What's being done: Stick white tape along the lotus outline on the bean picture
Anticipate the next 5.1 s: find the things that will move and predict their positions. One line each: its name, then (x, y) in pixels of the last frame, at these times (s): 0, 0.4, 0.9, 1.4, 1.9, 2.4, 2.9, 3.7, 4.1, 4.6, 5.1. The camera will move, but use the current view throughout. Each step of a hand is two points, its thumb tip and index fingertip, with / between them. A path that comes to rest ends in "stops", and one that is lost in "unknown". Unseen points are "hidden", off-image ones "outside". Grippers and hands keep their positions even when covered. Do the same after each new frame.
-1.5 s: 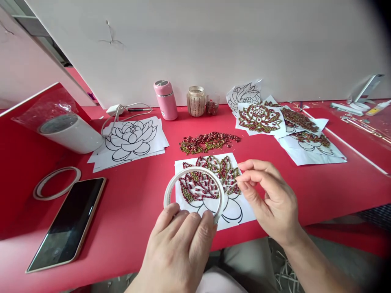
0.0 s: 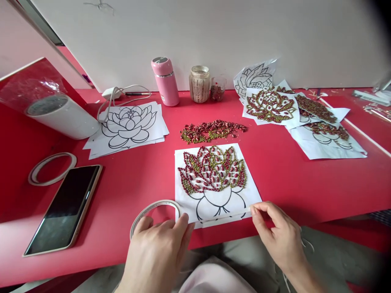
white tape roll: (155, 222) (159, 218) (157, 211) (159, 211) (160, 211) stops
left hand: (189, 226)/(184, 226) (191, 219)/(182, 231) (189, 213)/(180, 228) (190, 212)/(183, 224) (190, 211)/(183, 224) (189, 211)/(185, 223) (188, 210)/(184, 222) (190, 207)/(184, 219) (190, 207)/(183, 219) (190, 208)/(184, 218) (190, 208)/(185, 217)
right hand: (254, 211)/(254, 214) (255, 204)/(255, 208) (252, 204)/(255, 210) (252, 204)/(255, 210) (250, 203)/(254, 209) (250, 204)/(255, 209) (250, 203)/(255, 209) (251, 202)/(255, 209) (251, 203)/(255, 208) (260, 201)/(257, 192) (250, 218)/(245, 201)

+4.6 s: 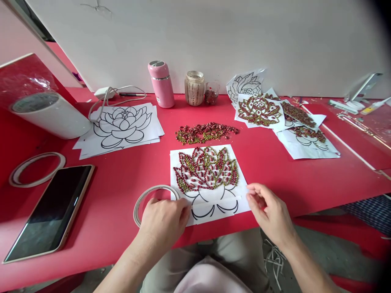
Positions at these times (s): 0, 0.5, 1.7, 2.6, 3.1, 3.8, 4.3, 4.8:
right hand: (251, 196)/(248, 189) (242, 214)/(237, 198) (240, 216)/(234, 200) (225, 215)/(217, 203) (227, 211)/(222, 205) (191, 207)/(201, 216) (192, 206)/(198, 214) (194, 208)/(199, 215)

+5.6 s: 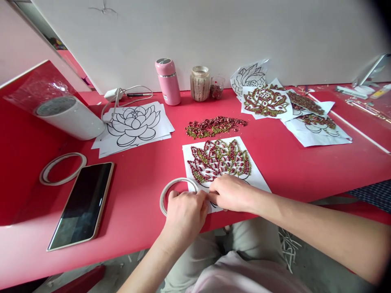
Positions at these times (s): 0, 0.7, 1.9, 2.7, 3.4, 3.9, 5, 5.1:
white tape roll: (179, 198) (179, 197) (154, 183) (160, 193) (161, 189) (160, 187) (166, 216) (164, 227)
left hand: (201, 200)/(200, 207) (202, 203)/(200, 212) (170, 183)/(170, 165) (190, 183)/(167, 164) (188, 180)/(173, 161) (176, 187)/(153, 166) (158, 225)/(145, 179) (135, 215)/(98, 168)
right hand: (210, 195)/(216, 203) (211, 197)/(218, 208) (217, 209)/(216, 214) (221, 210)/(211, 210) (226, 211)/(216, 212) (229, 200)/(219, 196) (164, 229)/(175, 239) (163, 237)/(177, 247)

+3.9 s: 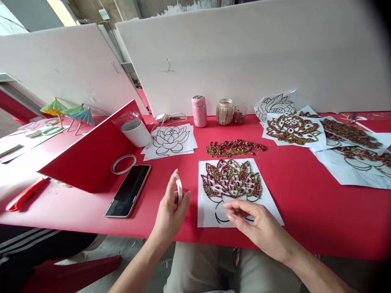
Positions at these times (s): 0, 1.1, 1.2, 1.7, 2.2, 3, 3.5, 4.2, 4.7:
white tape roll: (178, 190) (178, 215) (175, 221) (173, 190) (175, 185) stops
left hand: (189, 192)/(176, 172) (171, 216)/(170, 179) (159, 202)/(146, 166) (179, 208)/(179, 208) (192, 212)/(195, 198) (260, 226)/(262, 211) stops
right hand: (230, 215)/(222, 210) (174, 218)/(180, 231) (172, 223)/(180, 238) (177, 200)/(176, 200) (275, 200)/(276, 185) (270, 204)/(264, 184) (269, 205)/(264, 184) (271, 204)/(266, 183) (272, 206)/(263, 185)

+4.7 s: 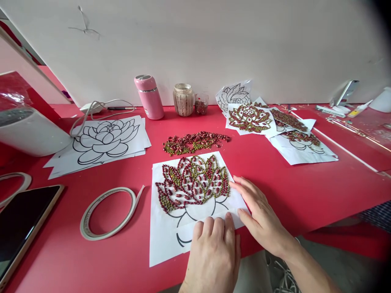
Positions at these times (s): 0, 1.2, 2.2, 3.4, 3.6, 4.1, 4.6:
right hand: (241, 206)/(230, 184) (240, 212)/(234, 210) (239, 212)/(237, 217) (240, 213)/(236, 212) (239, 214)/(235, 215) (239, 214)/(237, 218) (242, 215)/(237, 218)

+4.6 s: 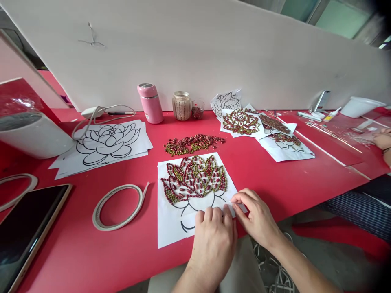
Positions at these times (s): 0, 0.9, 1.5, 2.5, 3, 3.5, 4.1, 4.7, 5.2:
left hand: (229, 221)/(229, 207) (231, 223)/(228, 219) (230, 223)/(229, 216) (230, 226)/(230, 214) (227, 224)/(229, 212) (228, 226)/(229, 212) (227, 223)/(229, 214) (228, 220)/(227, 210) (226, 219)/(228, 211)
right hand: (237, 204)/(234, 207) (231, 201)/(233, 205) (232, 202)/(235, 208) (231, 201)/(234, 208) (235, 202)/(235, 205) (231, 199)/(233, 207) (234, 200)/(234, 205) (231, 199)/(233, 206) (230, 198)/(231, 205)

